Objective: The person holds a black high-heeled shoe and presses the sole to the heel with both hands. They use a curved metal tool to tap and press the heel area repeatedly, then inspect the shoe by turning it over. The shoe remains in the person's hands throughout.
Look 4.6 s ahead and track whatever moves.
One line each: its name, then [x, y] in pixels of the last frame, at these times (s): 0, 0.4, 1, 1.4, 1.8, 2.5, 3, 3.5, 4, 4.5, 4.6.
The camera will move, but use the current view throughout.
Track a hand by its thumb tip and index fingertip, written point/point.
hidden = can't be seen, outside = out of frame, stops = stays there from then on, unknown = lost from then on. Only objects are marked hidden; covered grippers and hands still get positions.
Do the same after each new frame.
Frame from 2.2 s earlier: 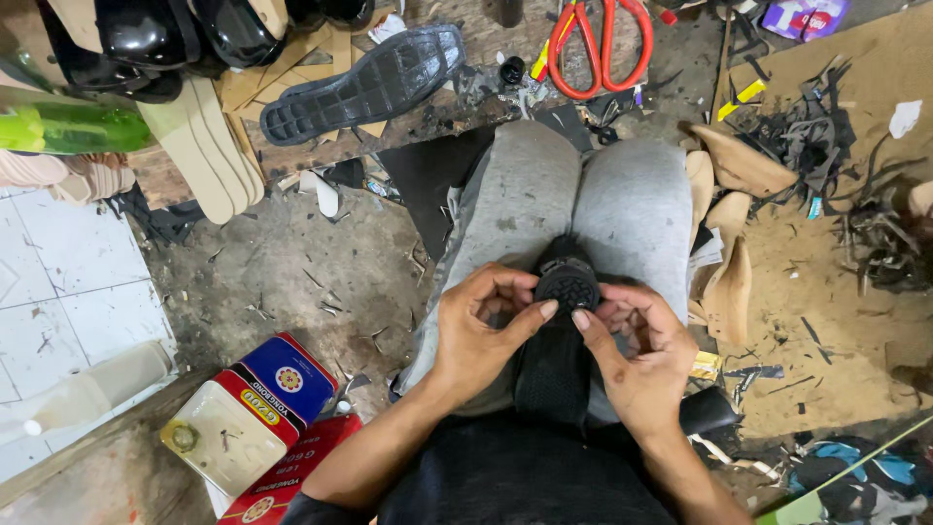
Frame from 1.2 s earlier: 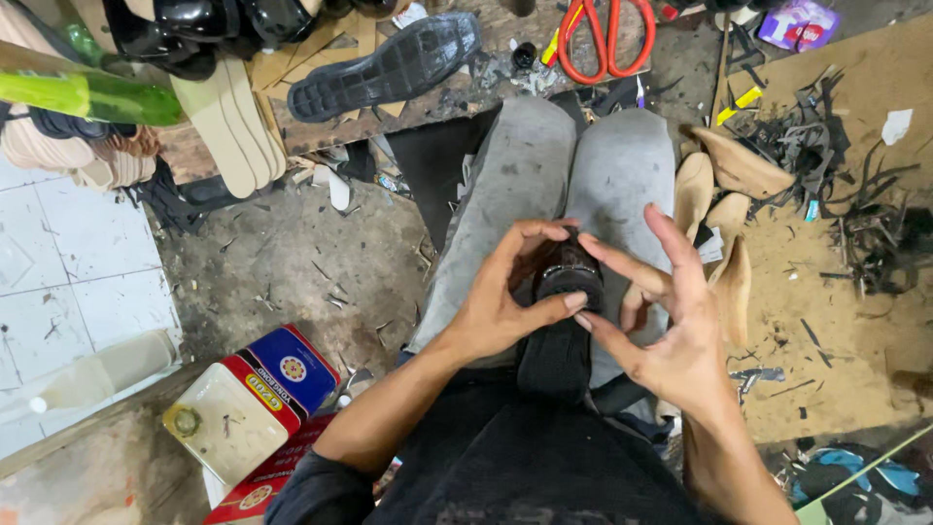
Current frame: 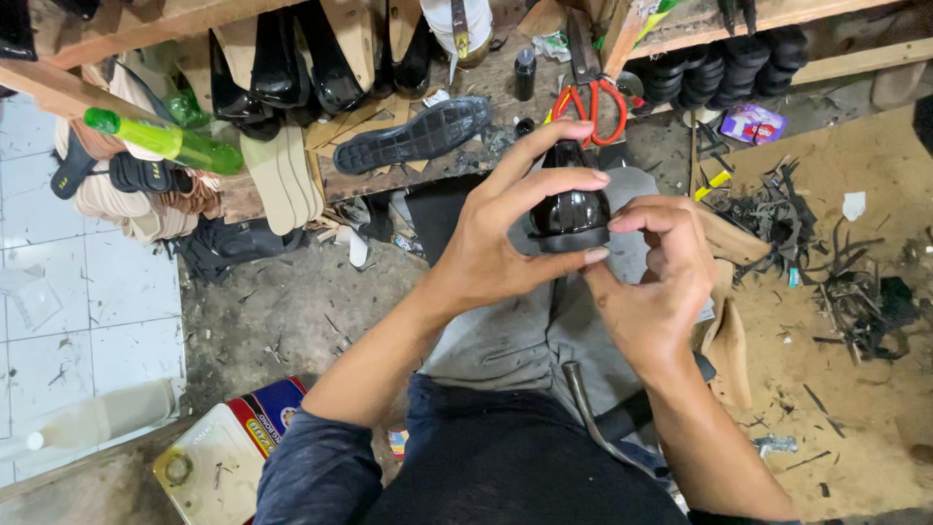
glossy black shoe on wooden last: [569, 204] [544, 208] [535, 225] [533, 230] [550, 235] [555, 233] [565, 236] [575, 231] [556, 237] stops
left hand: [598, 256]/[601, 179] [571, 256]/[573, 190] [524, 278]/[512, 215] [517, 261]/[506, 217] [519, 249]/[507, 208] [533, 253]/[510, 217] [556, 269]/[547, 218] [565, 253]/[553, 213] [595, 269]/[603, 214] [588, 260]/[595, 216] [593, 257]/[594, 214]
right hand: [586, 259]/[621, 224] [564, 251]/[590, 226] [527, 270]/[532, 241] [515, 273]/[536, 228] [552, 271]/[568, 236] [545, 251]/[561, 243] [578, 266]/[593, 250] [587, 262]/[609, 232] [617, 263]/[632, 250] [604, 262]/[627, 242] [605, 261]/[635, 238]

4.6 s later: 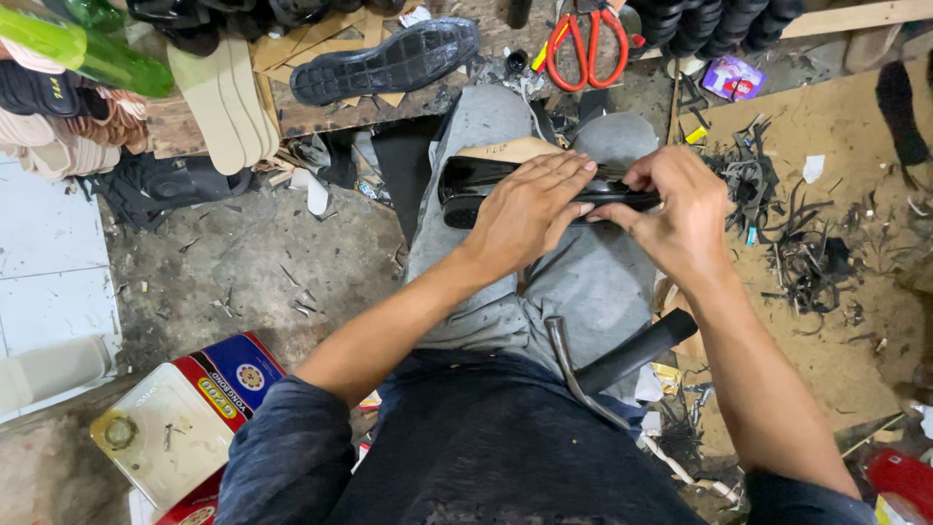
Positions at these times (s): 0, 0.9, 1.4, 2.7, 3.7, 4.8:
glossy black shoe on wooden last: [547, 185] [545, 189] [547, 193] [545, 196] [564, 194] [560, 190]
left hand: [585, 210]/[590, 163] [617, 219]/[621, 170] [615, 216]/[621, 173] [617, 226]/[624, 178] [575, 234]/[582, 163] [539, 218]/[535, 176]
right hand: [598, 214]/[634, 191] [629, 212]/[652, 199] [623, 212]/[641, 179] [639, 208]/[684, 164] [586, 222]/[599, 208] [548, 212]/[585, 188]

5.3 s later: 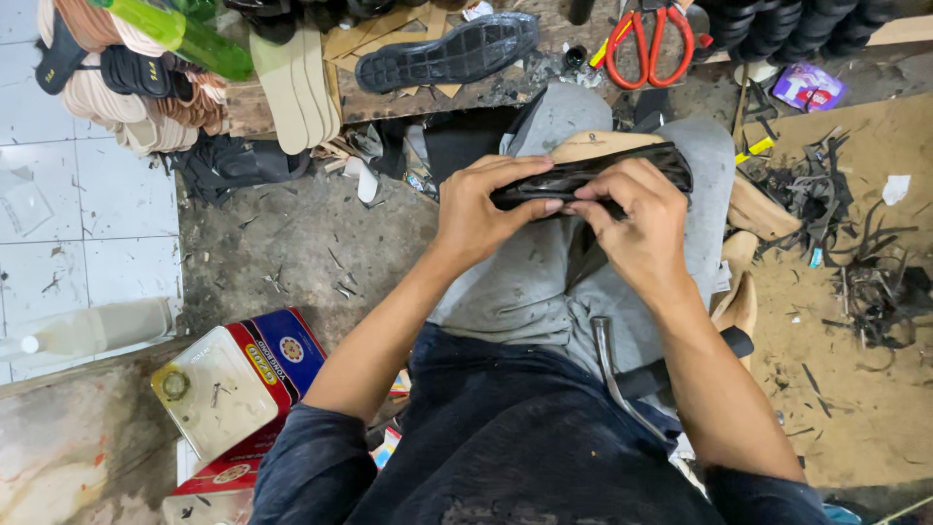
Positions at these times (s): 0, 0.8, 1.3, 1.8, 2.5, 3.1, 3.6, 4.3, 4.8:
glossy black shoe on wooden last: [586, 175] [601, 189] [601, 190] [604, 192] [602, 189] [600, 192] [596, 188] [592, 195] [582, 194]
left hand: [554, 208]/[546, 164] [607, 231]/[601, 205] [615, 225]/[597, 209] [619, 226]/[605, 207] [614, 226]/[600, 208] [602, 216]/[594, 205] [585, 225]/[583, 211] [575, 234]/[583, 212] [571, 224]/[567, 185]
right hand: [574, 208]/[588, 192] [654, 236]/[684, 214] [651, 227]/[686, 200] [642, 232]/[668, 196] [629, 228]/[643, 210] [626, 212]/[655, 196] [610, 224]/[622, 212] [598, 233]/[616, 195] [584, 221]/[598, 187]

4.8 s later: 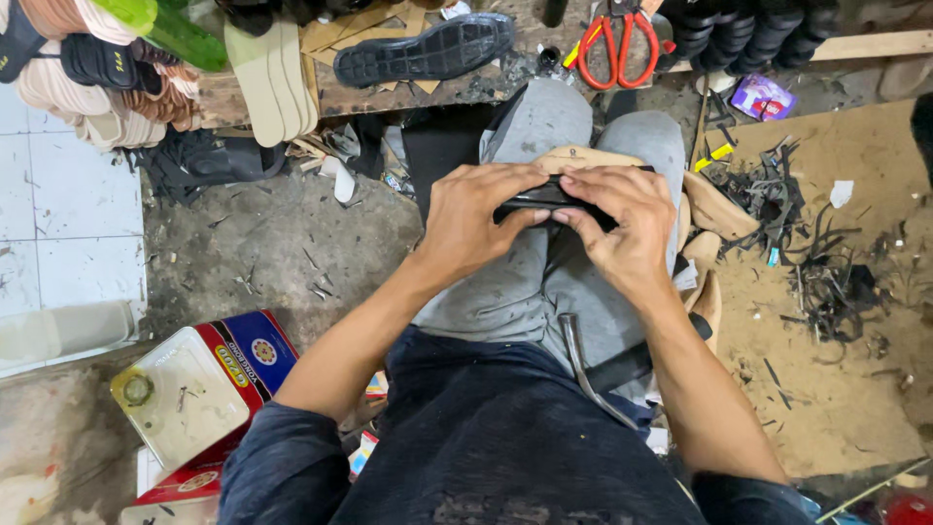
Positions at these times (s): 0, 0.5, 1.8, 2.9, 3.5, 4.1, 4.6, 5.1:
glossy black shoe on wooden last: [554, 190] [545, 190] [540, 230] [540, 288] [545, 282] [546, 281] [549, 285] [558, 228]
curved metal hammer with black handle: [605, 375] [605, 375] [613, 372] [650, 239] [640, 226] [638, 195] [645, 142] [682, 156]
left hand: [544, 219]/[539, 180] [524, 207]/[535, 168] [508, 111]/[554, 109] [570, 170]/[590, 220] [571, 163]/[595, 213] [578, 167]/[600, 216] [580, 176]/[599, 224] [595, 100]/[633, 133]
right hand: [556, 216]/[569, 183] [544, 214]/[562, 181] [631, 397]/[600, 360] [611, 255]/[607, 246] [630, 238]/[622, 234] [622, 211]/[623, 208] [609, 191]/[611, 177] [664, 168]/[656, 152]

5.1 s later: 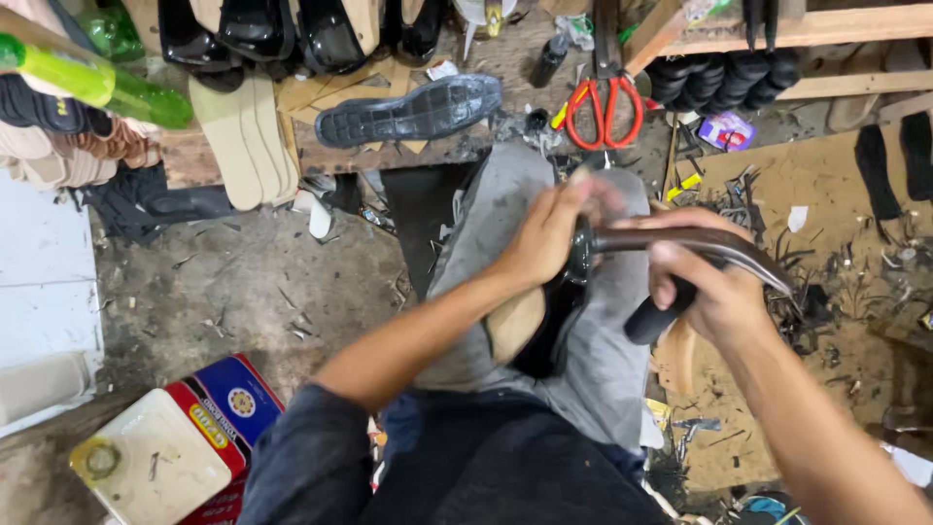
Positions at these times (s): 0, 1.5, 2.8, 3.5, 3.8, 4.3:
glossy black shoe on wooden last: [551, 292] [610, 285] [561, 300] [576, 290] stops
curved metal hammer with black handle: [682, 262] [764, 387] [654, 391] [692, 479] [693, 454] [682, 426]
left hand: [584, 171]/[619, 200] [692, 238]/[711, 272] [546, 280]/[469, 226] [601, 308]/[575, 295] [606, 318]/[573, 294] [600, 326]/[560, 285]
right hand: [656, 249]/[646, 228] [718, 358]/[727, 327] [635, 393]/[635, 360] [651, 450]/[664, 432] [658, 433]/[663, 410] [659, 406]/[659, 387]

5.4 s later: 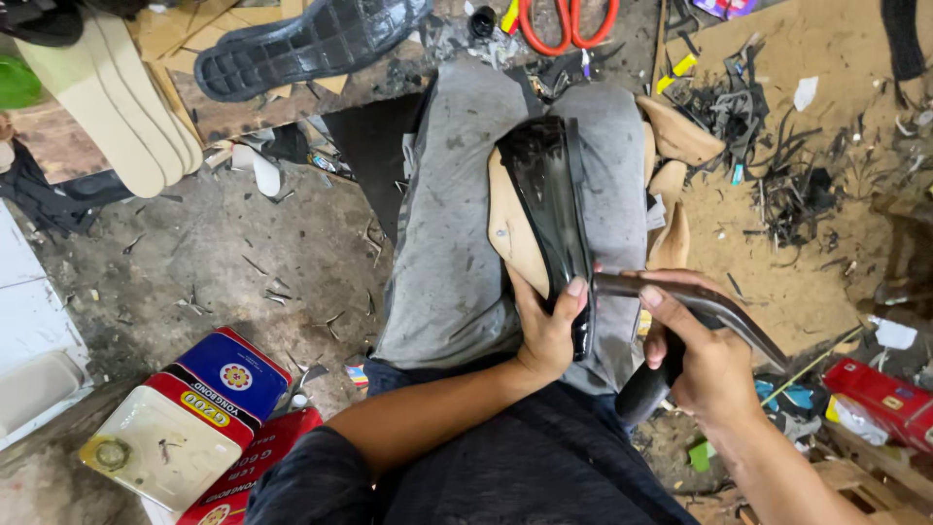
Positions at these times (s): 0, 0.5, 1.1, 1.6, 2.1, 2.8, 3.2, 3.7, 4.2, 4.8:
glossy black shoe on wooden last: [544, 230] [542, 236] [531, 248] [515, 285] [515, 274] [519, 262] [513, 263] [558, 250] [611, 220] [692, 39]
curved metal hammer with black handle: [675, 314] [669, 263] [636, 224] [627, 264] [634, 274] [645, 282] [649, 207] [660, 220] [558, 338] [558, 338]
left hand: [577, 284]/[526, 232] [577, 288]/[532, 238] [551, 298]/[533, 244] [531, 197]/[544, 175] [538, 194]/[541, 183] [541, 209]/[543, 192] [535, 197]/[537, 185] [565, 237]/[572, 204] [665, 206]/[666, 170] [589, 169]/outside
right hand: [646, 298]/[646, 282] [624, 226]/[629, 214] [629, 219]/[611, 204] [634, 271]/[615, 250] [602, 254]/[596, 235] [615, 225]/[609, 211] [613, 186]/[600, 174] [708, 269]/[686, 224] [607, 350]/[664, 265] outside

